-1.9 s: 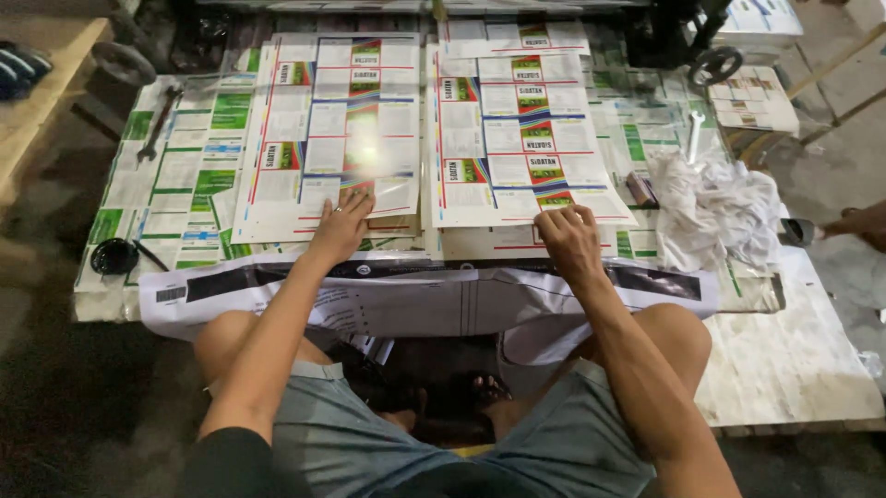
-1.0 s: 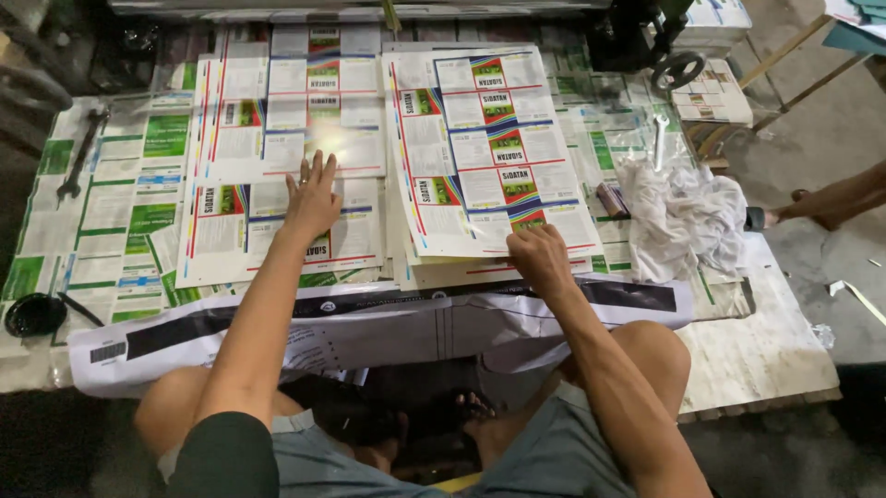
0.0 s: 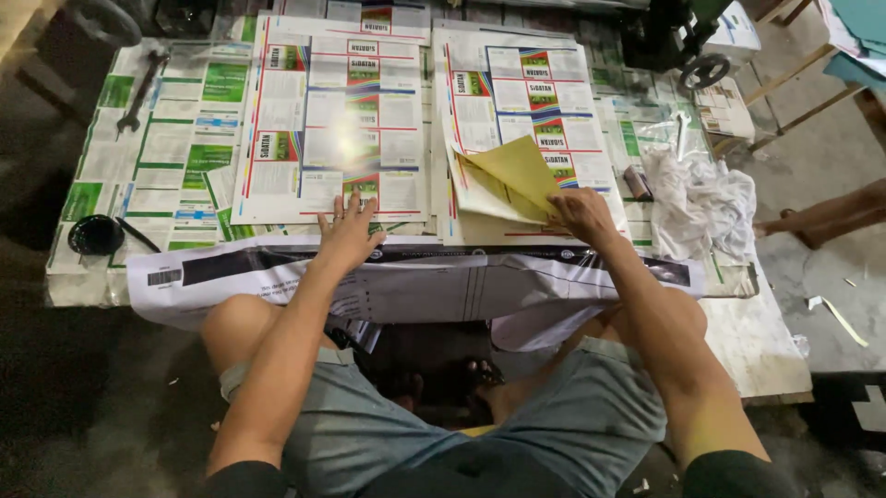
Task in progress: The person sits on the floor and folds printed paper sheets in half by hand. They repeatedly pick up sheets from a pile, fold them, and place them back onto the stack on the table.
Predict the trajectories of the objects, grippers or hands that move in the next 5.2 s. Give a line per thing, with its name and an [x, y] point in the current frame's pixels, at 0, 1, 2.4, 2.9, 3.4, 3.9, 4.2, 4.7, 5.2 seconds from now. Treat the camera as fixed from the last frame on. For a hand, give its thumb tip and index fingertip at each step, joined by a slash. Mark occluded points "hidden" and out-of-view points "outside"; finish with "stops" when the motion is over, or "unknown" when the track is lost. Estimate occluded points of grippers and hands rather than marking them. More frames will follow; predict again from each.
printed label sheet: [332, 127] [350, 107] [396, 96] [416, 65] [449, 19] [449, 19] [449, 19] hidden hidden
printed label sheet: hidden hidden hidden [407, 147] [407, 147] [407, 147] [405, 123] [374, 120] [363, 149]
printed label sheet: [523, 131] [533, 96] [541, 34] hidden hidden hidden hidden hidden hidden
printed label sheet: hidden [539, 218] [545, 142] [550, 137] [538, 130] [542, 108] [546, 96] [536, 70] hidden
printed label sheet: hidden hidden hidden hidden hidden [602, 194] [602, 194] [602, 194] [562, 171]
left hand: [384, 237]/[372, 198] [368, 215]/[368, 211] [368, 202]/[374, 181] [372, 173]/[383, 149] [372, 237]/[357, 189] [365, 221]/[361, 195] [366, 221]/[366, 207] [355, 206]/[352, 208] [351, 186]/[349, 182]
right hand: [553, 198]/[553, 203] [537, 197]/[523, 166] [549, 231]/[552, 225] [546, 238]/[539, 218] [531, 228]/[523, 207] [535, 198]/[527, 177] [532, 177]/[527, 158] [525, 228]/[519, 195] [545, 243]/[536, 231]

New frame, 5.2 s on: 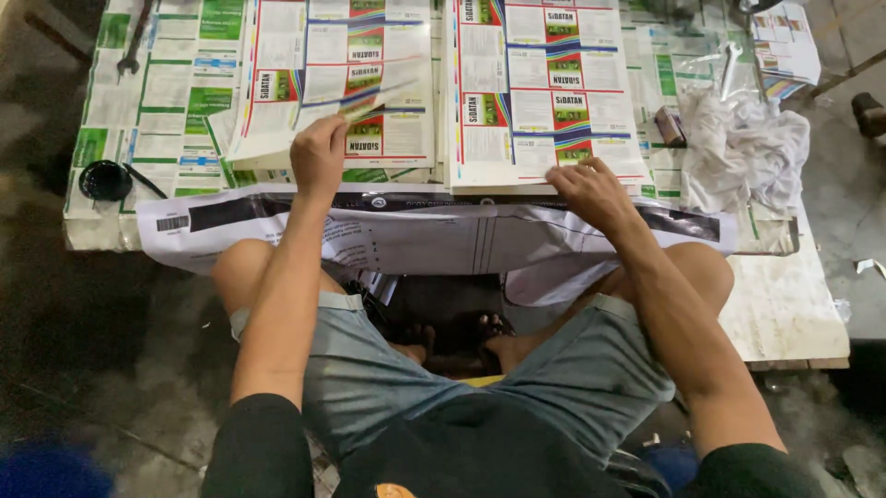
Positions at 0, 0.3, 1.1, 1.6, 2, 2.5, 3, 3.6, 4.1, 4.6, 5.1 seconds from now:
printed label sheet: [332, 69] [341, 49] [362, 4] outside outside hidden hidden hidden hidden hidden hidden
printed label sheet: hidden hidden [335, 76] [335, 76] [335, 76] [335, 76] [328, 61] [322, 39] [329, 41] [335, 45] [353, 25]
printed label sheet: [547, 86] [566, 60] [567, 31] [578, 7] [544, 50] [510, 6] outside outside hidden hidden hidden
printed label sheet: hidden hidden hidden hidden hidden [479, 91] [479, 91] [522, 59] [536, 15] [539, 24] [572, 26]
left hand: [346, 124]/[344, 119] [355, 144]/[356, 142] [368, 98]/[366, 93] [376, 154]/[373, 116] [363, 182]/[360, 148] [367, 170]/[361, 142] [370, 164]/[362, 145] [358, 138]/[350, 141] [350, 139]/[345, 138] [362, 152]/[370, 138] [367, 137]/[374, 122]
right hand: [557, 189]/[547, 176] [563, 175]/[567, 176] [542, 188]/[542, 193] [559, 184]/[544, 164] [544, 182]/[535, 155] [553, 132]/[530, 102] [537, 128]/[539, 88] [553, 186]/[551, 183] [551, 175]/[554, 173] [556, 162]/[548, 139] [548, 170]/[542, 145]

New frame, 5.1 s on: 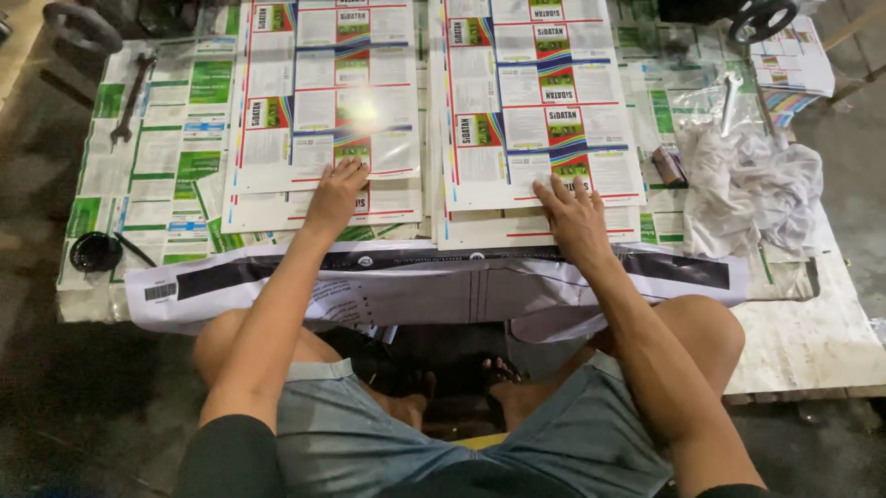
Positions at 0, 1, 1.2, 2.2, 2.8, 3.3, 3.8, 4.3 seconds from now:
printed label sheet: [328, 90] [325, 52] [325, 52] hidden hidden hidden hidden hidden
printed label sheet: hidden [321, 166] [321, 166] [313, 117] [317, 120] [320, 93] [332, 77] [335, 51]
printed label sheet: [540, 100] [517, 80] [523, 95] [506, 40] [519, 16] [519, 16] hidden hidden
printed label sheet: hidden [505, 192] [505, 192] [505, 192] [505, 192] [532, 135] [546, 103] [542, 113]
left hand: [359, 184]/[365, 168] [363, 181]/[361, 156] [367, 226]/[363, 186] [364, 196]/[357, 196] [351, 186]/[351, 173] [359, 198]/[365, 177] [363, 165]/[370, 147] [352, 183]/[347, 150]
right hand: [544, 208]/[536, 183] [557, 195]/[540, 166] [545, 202]/[539, 177] [543, 141]/[539, 116] [539, 241]/[532, 209] [543, 224]/[546, 224] [555, 210]/[559, 206] [549, 215]/[539, 193]

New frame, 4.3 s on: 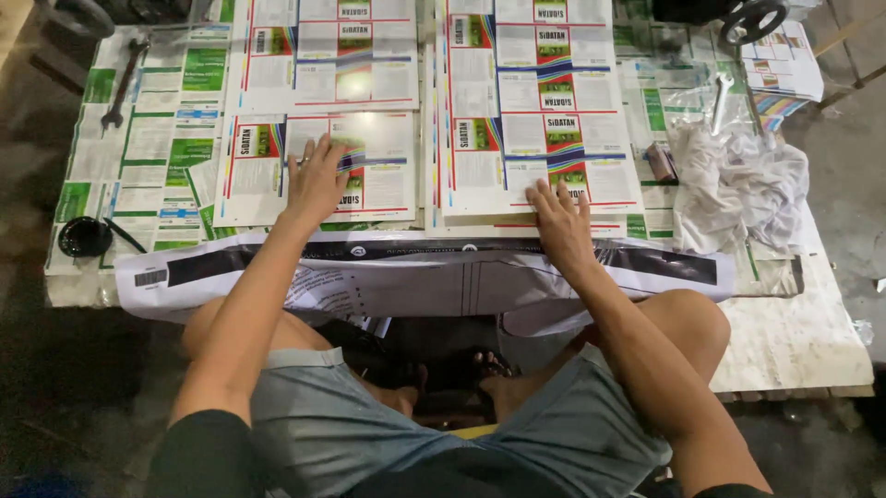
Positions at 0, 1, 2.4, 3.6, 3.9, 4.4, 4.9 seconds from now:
printed label sheet: [318, 166] [294, 125] [330, 84] [330, 5] hidden hidden hidden
printed label sheet: hidden hidden [300, 188] [300, 188] [300, 188] [250, 108] [280, 138]
printed label sheet: [537, 108] [509, 59] hidden hidden hidden hidden hidden
printed label sheet: hidden [524, 191] [530, 119] [534, 93] [526, 77] [523, 49] [517, 32]
left hand: [345, 176]/[340, 142] [341, 226]/[342, 198] [341, 173]/[353, 160] [363, 235]/[357, 192] [363, 233]/[360, 193] [350, 208]/[343, 210] [345, 212]/[355, 189]
right hand: [542, 213]/[533, 191] [537, 142]/[531, 116] [541, 226]/[545, 224] [538, 205]/[526, 177] [538, 174]/[526, 145] [530, 138]/[526, 107] [533, 254]/[520, 216]

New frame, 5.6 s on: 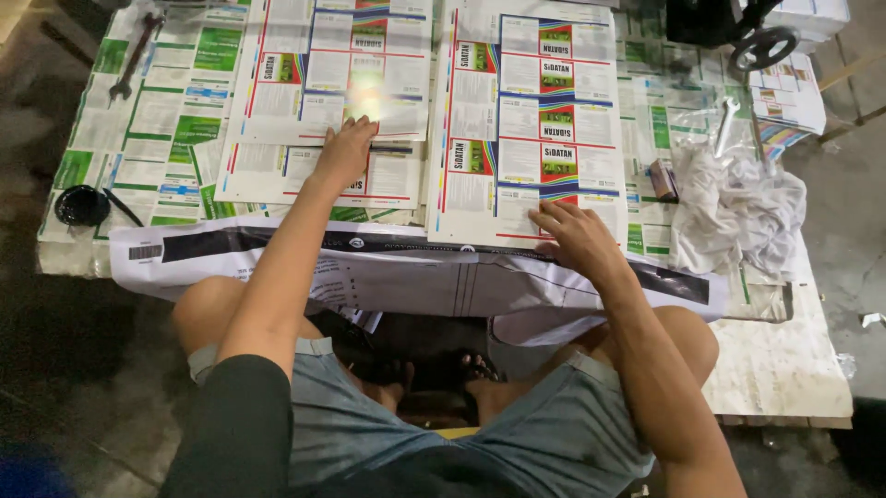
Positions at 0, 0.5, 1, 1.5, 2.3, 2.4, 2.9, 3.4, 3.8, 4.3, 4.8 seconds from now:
printed label sheet: [332, 55] [307, 38] [307, 38] hidden hidden hidden hidden hidden hidden hidden hidden
printed label sheet: [318, 177] [318, 177] [318, 177] [311, 129] [341, 94] [343, 87] [337, 83] [343, 52] [348, 30] [357, 5] hidden
printed label sheet: hidden hidden hidden hidden hidden hidden hidden [315, 119] [315, 119] [315, 119] [314, 83]
printed label sheet: [529, 127] [532, 108] [519, 99] [544, 111] [545, 63] [549, 60] [542, 10] [542, 10] hidden hidden hidden
printed label sheet: hidden hidden hidden hidden [522, 155] [522, 155] [522, 155] [524, 99] [516, 59] [543, 83] [541, 57]
left hand: [367, 143]/[375, 129] [376, 176]/[370, 135] [372, 159]/[362, 150] [367, 169]/[366, 174] [370, 176]/[370, 175] [367, 172]/[368, 173] [363, 170]/[367, 163] [372, 136]/[378, 131] [371, 133]/[376, 109] [376, 192]/[374, 161] [374, 177]/[367, 178]
right hand: [540, 248]/[532, 212] [575, 199]/[577, 205] [558, 189]/[569, 193] [555, 211]/[542, 184] [545, 127]/[542, 102] [541, 136]/[546, 106] [540, 231]/[533, 196] [560, 214]/[556, 211] [571, 173]/[566, 156] [556, 191]/[543, 165] [559, 155]/[543, 132]

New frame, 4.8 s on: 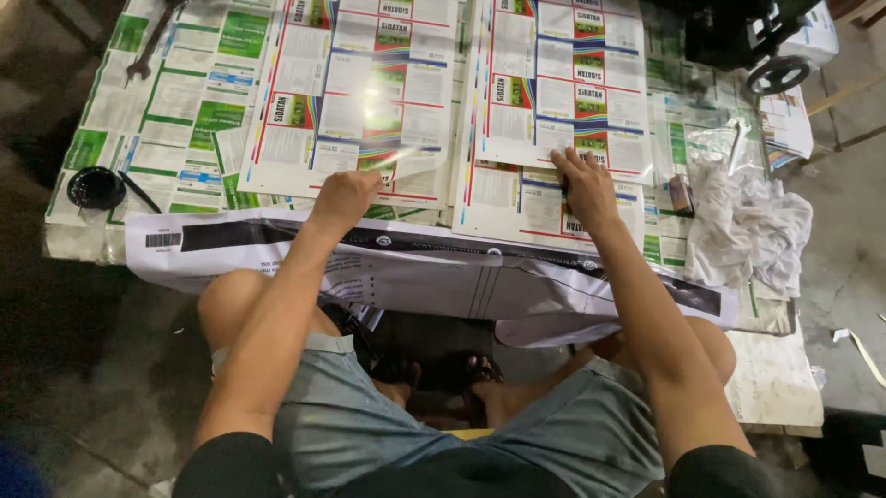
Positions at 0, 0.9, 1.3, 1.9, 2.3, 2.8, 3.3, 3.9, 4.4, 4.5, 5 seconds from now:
printed label sheet: [353, 94] [351, 89] [356, 61] [366, 48] hidden hidden hidden hidden hidden hidden hidden
printed label sheet: [568, 80] [572, 33] [572, 33] hidden hidden hidden hidden hidden hidden hidden hidden
printed label sheet: [547, 208] [547, 208] [547, 208] [560, 106] [540, 138] [527, 149] [508, 90] hidden hidden hidden hidden
stack of printed label sheets: hidden hidden hidden hidden hidden [522, 213] [522, 213] [546, 167] [547, 163] [544, 163] [543, 153]
left hand: [379, 187]/[372, 187] [373, 186]/[382, 162] [382, 150]/[391, 128] [387, 156]/[385, 114] [371, 216]/[368, 177] [372, 208]/[367, 174] [377, 204]/[375, 178] [469, 200]/[455, 194] [467, 162]/[453, 166] [464, 162]/[450, 158] [465, 159]/[463, 159]
right hand: [566, 175]/[552, 152] [542, 246]/[541, 207] [540, 246]/[537, 210] [565, 227]/[558, 220] [564, 210]/[568, 197] [559, 223]/[551, 197] [562, 157]/[549, 136] [625, 187]/[646, 178] [615, 196]/[626, 206] [617, 187]/[631, 197] [615, 181]/[610, 183]

